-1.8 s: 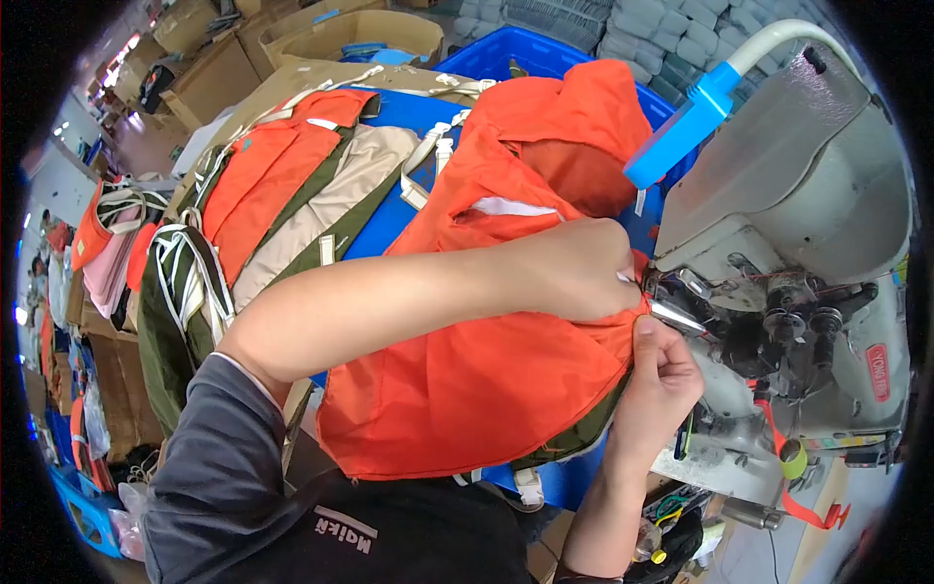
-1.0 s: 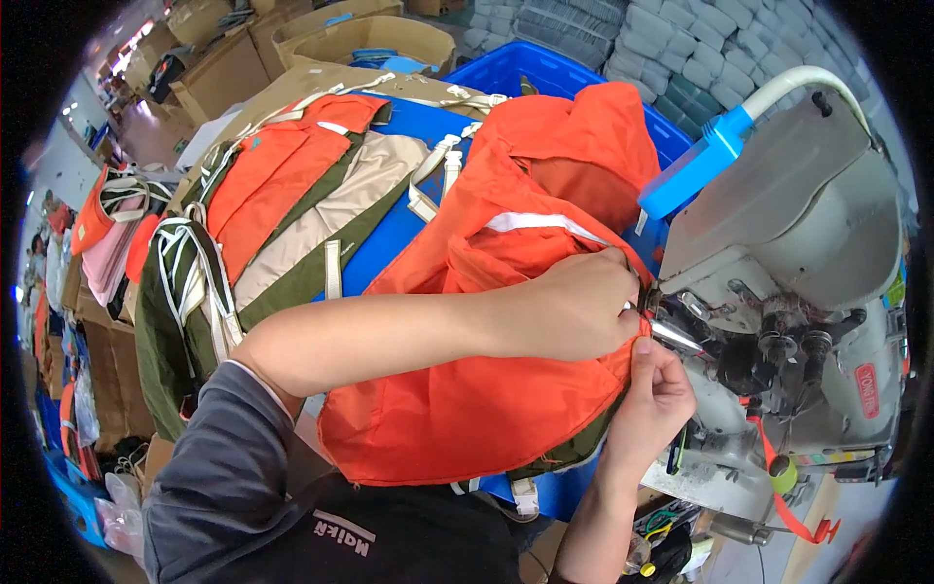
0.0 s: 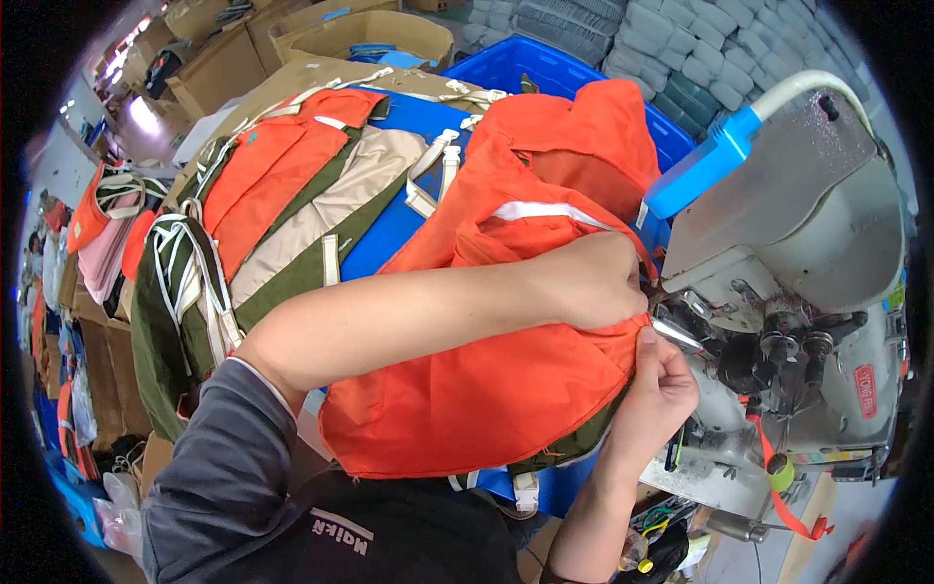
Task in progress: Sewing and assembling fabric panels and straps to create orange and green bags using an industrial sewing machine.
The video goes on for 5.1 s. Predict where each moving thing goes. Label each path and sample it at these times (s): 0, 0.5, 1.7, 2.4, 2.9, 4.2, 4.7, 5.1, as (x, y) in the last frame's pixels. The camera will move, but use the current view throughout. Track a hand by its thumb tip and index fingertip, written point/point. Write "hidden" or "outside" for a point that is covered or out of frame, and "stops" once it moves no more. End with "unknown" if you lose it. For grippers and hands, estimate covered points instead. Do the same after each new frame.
orange and green bag with straps: (504, 339) (509, 332) (490, 273) (519, 295) (516, 283) (524, 288) (522, 284) (528, 292)
left hand: (625, 306)/(611, 307) (633, 300)/(621, 301) (621, 317)/(634, 266) (581, 402)/(616, 347) (598, 374)/(629, 331) (639, 398)/(645, 340) (560, 425)/(601, 369) (509, 456)/(575, 399)
right hand: (651, 328)/(636, 335) (651, 329)/(637, 343) (644, 381)/(654, 362) (603, 371)/(607, 351) (623, 346)/(622, 329) (638, 361)/(657, 330) (612, 391)/(645, 373) (546, 426)/(587, 404)

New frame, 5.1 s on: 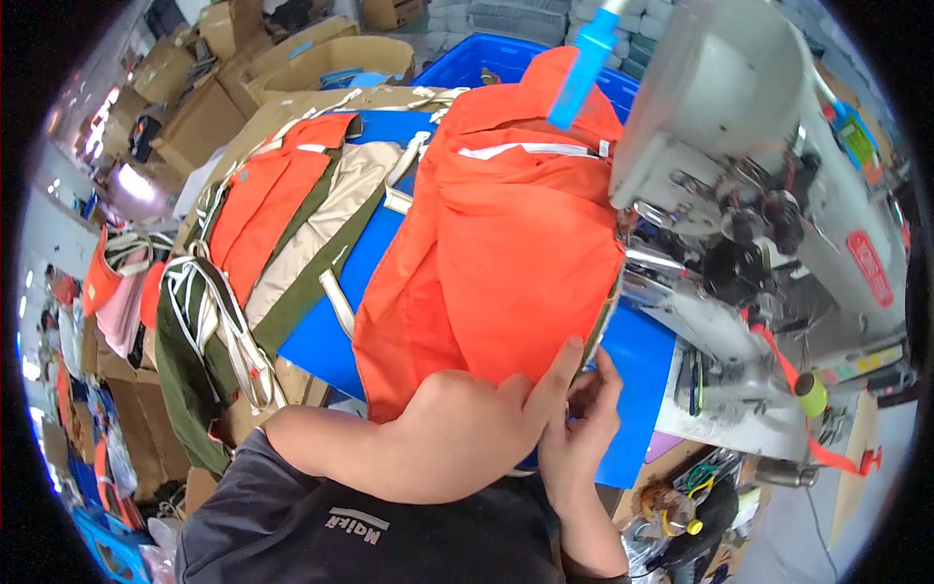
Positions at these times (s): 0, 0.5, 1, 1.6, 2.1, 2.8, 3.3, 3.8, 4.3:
orange and green bag with straps: (508, 255) (510, 246) (510, 252) (514, 274) (521, 256) (521, 268) (504, 262) (515, 251) (518, 240)
left hand: (514, 415)/(566, 345) (390, 314)/(401, 273) (486, 359)/(496, 303) (477, 421)/(521, 361) (498, 381)/(546, 324) (524, 419)/(565, 364) (518, 412)/(557, 366) (547, 431)/(573, 386) (560, 402)/(592, 336)
right hand: (556, 387)/(593, 358) (455, 463)/(477, 383) (544, 406)/(558, 399) (588, 387)/(629, 363) (563, 365)/(555, 336) (550, 386)/(586, 339) (554, 375)/(585, 331) (578, 381)/(594, 334) (601, 341)/(603, 300)

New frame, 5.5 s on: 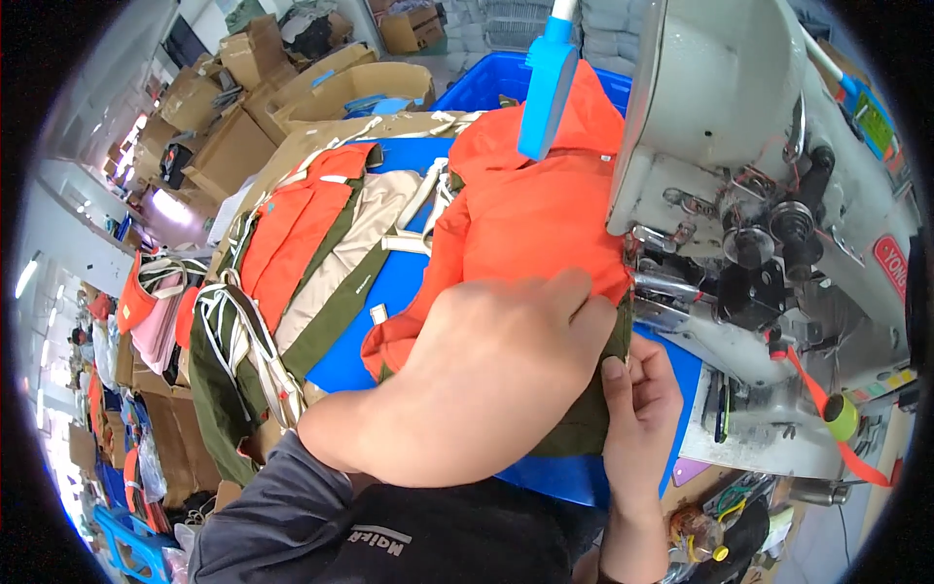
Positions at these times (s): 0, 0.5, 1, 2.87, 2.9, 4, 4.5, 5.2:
orange and green bag with straps: (533, 241) (538, 267) (533, 257) (541, 267) (541, 264) (548, 235) (548, 228) (549, 222)
left hand: (569, 342)/(589, 310) (567, 382)/(575, 352) (576, 406)/(612, 337) (559, 421)/(597, 373) (559, 421)/(597, 373) (587, 364)/(620, 323) (596, 319)/(614, 288) (590, 303)/(585, 287)
right hand: (609, 357)/(611, 331) (615, 367)/(610, 340) (618, 365)/(614, 336) (591, 406)/(593, 369) (590, 406)/(592, 370) (622, 360)/(610, 334) (615, 344)/(610, 314) (608, 343)/(604, 310)

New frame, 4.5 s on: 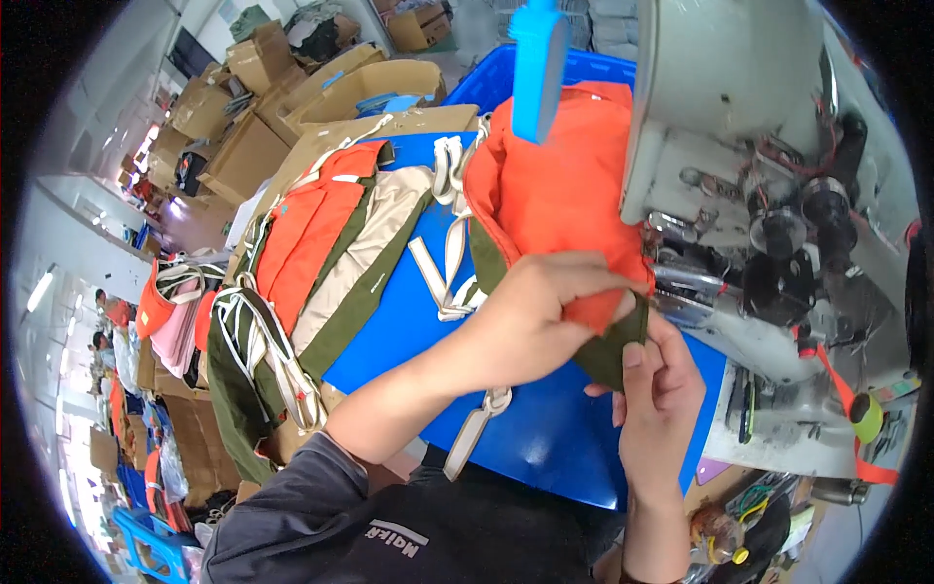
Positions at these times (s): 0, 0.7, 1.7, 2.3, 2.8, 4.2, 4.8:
orange and green bag with straps: (562, 219) (562, 212) (573, 213) (567, 203) (572, 216) (504, 261) (458, 245)
left hand: (615, 315)/(634, 281) (608, 297)/(603, 281) (147, 554)/(141, 538) outside (565, 348)/(561, 311) (345, 80)/(347, 108) (256, 210)/(266, 261)
right hand: (636, 342)/(630, 309) (628, 340)/(624, 305) (661, 339)/(652, 327) (652, 330)/(650, 324) (650, 317)/(640, 314) (577, 473)/(586, 482) (513, 345)/(589, 273)

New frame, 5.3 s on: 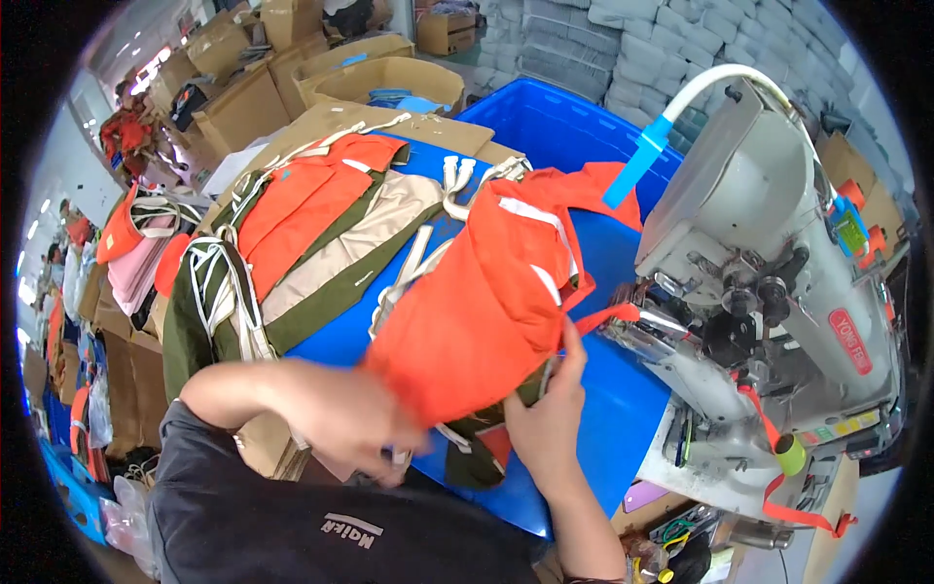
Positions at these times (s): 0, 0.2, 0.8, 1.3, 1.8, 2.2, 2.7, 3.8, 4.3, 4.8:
orange and green bag with straps: (485, 307) (483, 267) (477, 274) (469, 271) (472, 326) (485, 270) (481, 284) (511, 327) (510, 322) (506, 295)
left hand: (412, 476)/(413, 446) (580, 353)/(578, 319) (588, 299)/(608, 284) (559, 298)/(592, 288) (590, 296)/(618, 292) (568, 321)/(575, 290) (595, 310)/(596, 298) (625, 289)/(612, 289) (625, 281)/(615, 284) (618, 279)/(627, 241)
right hand: (498, 381)/(567, 327) (491, 416)/(546, 348) (787, 473)/(814, 462) (797, 487)/(802, 480) (813, 511)/(820, 502) (813, 508)/(819, 502) (815, 528)/(823, 521) (778, 552)/(784, 558) (756, 411)/(762, 406) (752, 420)/(759, 417)

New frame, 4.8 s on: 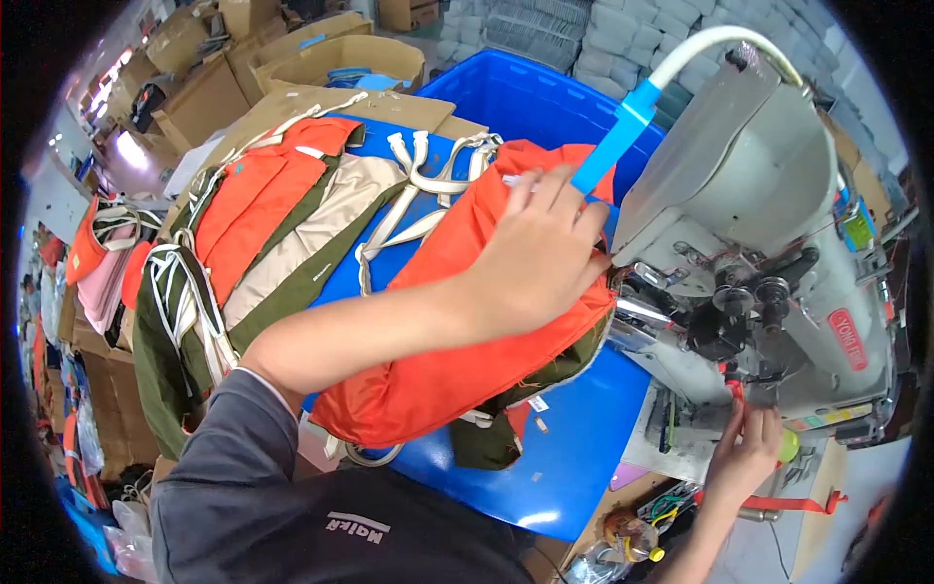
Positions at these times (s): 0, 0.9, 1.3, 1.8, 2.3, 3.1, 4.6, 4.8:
orange and green bag with straps: (470, 285) (492, 294) (491, 305) (498, 290) stops
left hand: (593, 262)/(602, 221) (557, 369)/(582, 314) (554, 397)/(590, 327) (571, 381)/(599, 312) (573, 355)/(592, 319) (590, 353)/(606, 314) (554, 385)/(587, 325) (564, 371)/(594, 314)
right hand: (741, 406)/(749, 404) (576, 334)/(579, 329) (584, 351)/(586, 333) (603, 335)/(603, 319) (575, 346)/(582, 353) (588, 349)/(589, 329) (565, 389)/(569, 367) (572, 379)/(574, 358)

